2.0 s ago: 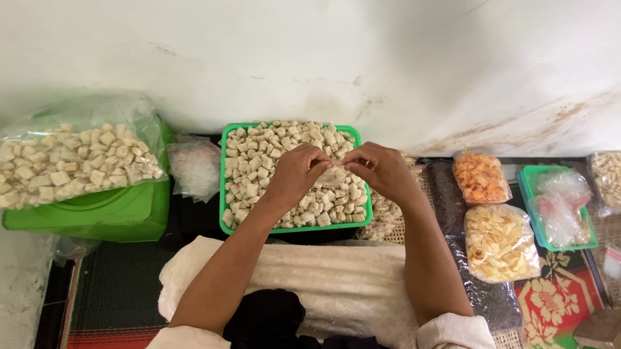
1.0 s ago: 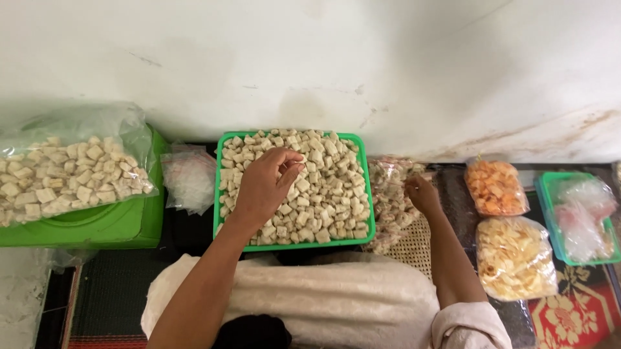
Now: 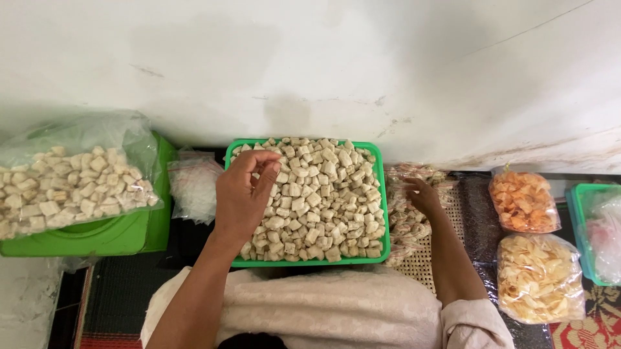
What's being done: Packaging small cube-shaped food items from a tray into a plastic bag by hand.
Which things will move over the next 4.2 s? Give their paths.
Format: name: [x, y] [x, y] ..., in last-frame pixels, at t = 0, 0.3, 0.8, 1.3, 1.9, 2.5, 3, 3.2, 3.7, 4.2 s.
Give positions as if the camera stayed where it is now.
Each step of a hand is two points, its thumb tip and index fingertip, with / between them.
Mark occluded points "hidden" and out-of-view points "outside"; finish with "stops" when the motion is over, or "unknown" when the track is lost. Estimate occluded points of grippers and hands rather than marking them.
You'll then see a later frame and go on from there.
small clear zip bag: hidden hidden hidden hidden [215, 146] [310, 201] [319, 185] [319, 194] [321, 212] [333, 199]
left hand: [275, 163]/[278, 156] [308, 181]/[308, 171] [325, 190]/[326, 178] [312, 196]/[314, 183] [303, 182]/[309, 171] [318, 192]/[326, 185] [324, 199]/[310, 193] [330, 202]/[314, 195] [330, 209]/[319, 199] [323, 214]/[311, 204]
right hand: [407, 192]/[403, 180] [414, 182]/[417, 165] [275, 143]/[257, 138] [220, 169]/[230, 156] [227, 144]/[229, 139] [332, 186]/[329, 172] [351, 192]/[347, 175] [343, 205]/[331, 196] [335, 213]/[338, 206] [354, 195]/[349, 189]

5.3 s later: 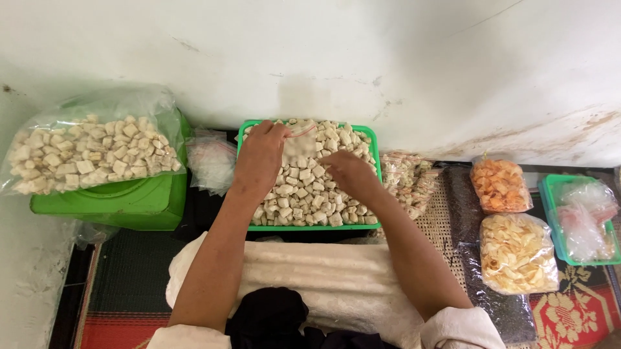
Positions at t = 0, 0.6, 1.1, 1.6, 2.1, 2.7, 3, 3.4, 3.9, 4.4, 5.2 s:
small clear zip bag: [300, 142] [301, 149] [321, 163] [319, 170] [319, 161] [306, 153] [308, 152] [308, 154] [323, 156] [319, 166] [310, 152]
left hand: [282, 141]/[287, 137] [287, 147]/[287, 144] [308, 161]/[310, 161] [310, 162]/[312, 162] [308, 159]/[309, 160] [296, 148]/[297, 151] [297, 148]/[296, 151] [297, 148]/[297, 152] [309, 162]/[310, 162] [312, 162]/[312, 163] [298, 152]/[298, 151]
right hand: [327, 169]/[321, 160] [311, 178]/[310, 169] [332, 154]/[331, 142] [331, 159]/[324, 154] [348, 154]/[327, 146] [312, 188]/[309, 175] [309, 186]/[310, 176] [332, 157]/[330, 150] [330, 158]/[327, 147] [334, 161]/[323, 161] [321, 177]/[319, 165]

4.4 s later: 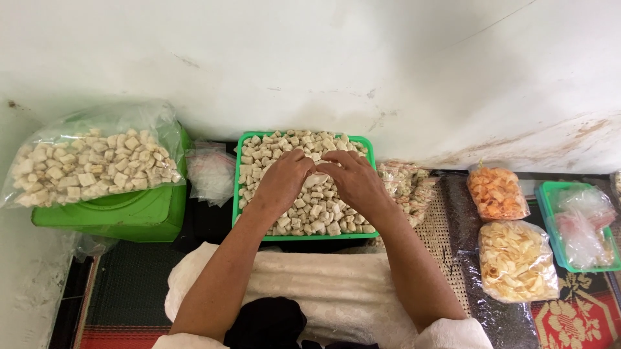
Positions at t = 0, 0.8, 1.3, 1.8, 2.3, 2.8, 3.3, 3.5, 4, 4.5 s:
small clear zip bag: [316, 175] [308, 163] [307, 164] [317, 170] [316, 166] [306, 160] [307, 161] [308, 161] [310, 163] [318, 174]
left hand: [310, 172]/[310, 173] [296, 162]/[296, 162] [295, 164]/[294, 164] [305, 172]/[306, 172] [305, 168]/[305, 170] [294, 161]/[293, 161] [294, 162]/[292, 162] [294, 162]/[292, 163] [298, 165]/[296, 165] [309, 170]/[309, 171]
right hand: [331, 171]/[321, 171] [319, 187]/[317, 175] [332, 172]/[323, 167] [327, 168]/[321, 161] [338, 161]/[322, 160] [329, 178]/[323, 170] [323, 179]/[321, 171] [322, 180]/[321, 170] [338, 154]/[333, 143] [328, 164]/[321, 161]

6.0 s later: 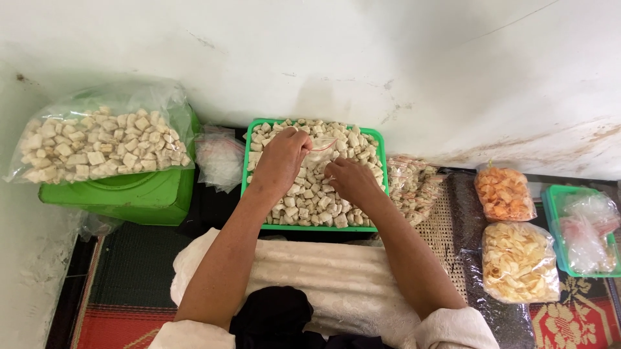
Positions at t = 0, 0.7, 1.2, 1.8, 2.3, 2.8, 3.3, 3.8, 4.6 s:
small clear zip bag: [319, 153] [334, 165] [330, 167] [323, 155] [323, 158] [336, 169] [334, 166] [326, 157] [327, 156]
left hand: [309, 151]/[306, 152] [320, 166]/[321, 165] [320, 163]/[321, 163] [312, 155]/[309, 155] [312, 156]/[309, 157] [325, 166]/[326, 168] [323, 165]/[323, 167] [313, 156]/[310, 155] [314, 158]/[311, 159]
right hand: [331, 184]/[328, 176] [348, 156]/[344, 148] [347, 155]/[337, 159] [334, 180]/[332, 173] [337, 170]/[339, 167] [341, 160]/[342, 153] [351, 156]/[336, 155] [356, 169]/[352, 171] [354, 182]/[354, 177]

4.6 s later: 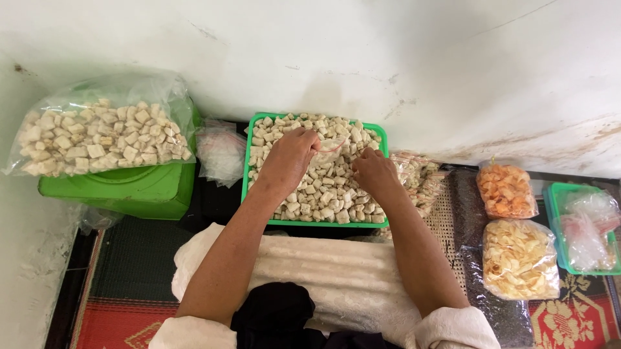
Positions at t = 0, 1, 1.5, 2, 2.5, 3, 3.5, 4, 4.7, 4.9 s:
small clear zip bag: [329, 151] [336, 166] [337, 161] [331, 152] [329, 154] [333, 160] [336, 165] [335, 164] [336, 172] [338, 174]
left hand: [316, 153]/[314, 154] [328, 164]/[327, 164] [325, 162]/[325, 163] [318, 154]/[315, 154] [315, 153]/[314, 155] [318, 158]/[318, 159] [321, 164]/[322, 165] [321, 162]/[322, 162] [329, 168]/[328, 162] [333, 168]/[337, 152]
right hand: [355, 177]/[356, 173] [340, 157]/[344, 154] [358, 149]/[342, 150] [351, 177]/[346, 173] [345, 176]/[347, 174] [355, 153]/[353, 147] [344, 159]/[343, 155] [351, 158]/[343, 158] [345, 166]/[346, 163] [345, 166]/[346, 163]

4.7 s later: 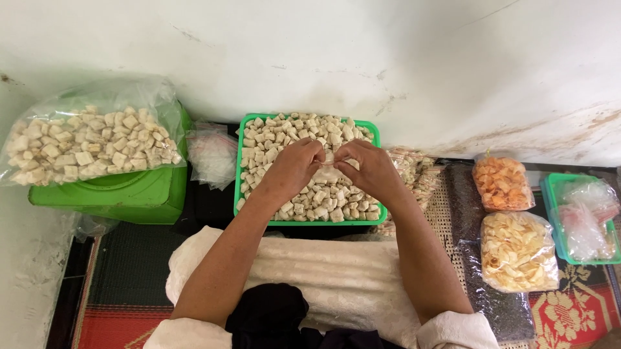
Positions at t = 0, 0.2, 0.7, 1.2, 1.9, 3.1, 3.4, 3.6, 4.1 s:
small clear zip bag: [327, 172] [329, 174] [330, 180] [338, 180] [413, 164] [405, 179] hidden hidden hidden
left hand: [320, 168]/[319, 162] [324, 168]/[327, 152] [323, 167]/[329, 164] [332, 165]/[334, 166] [347, 155]/[350, 150] [317, 167]/[316, 161] [325, 173]/[324, 168] [340, 171]/[340, 168] [322, 158]/[333, 150]
right hand: [335, 165]/[336, 163] [335, 165]/[336, 163] [341, 166]/[336, 167] [346, 172]/[342, 164] [435, 158]/[431, 157] [413, 172]/[412, 168] [417, 148]/[412, 143] [392, 121]/[385, 119] [210, 170]/[211, 157]

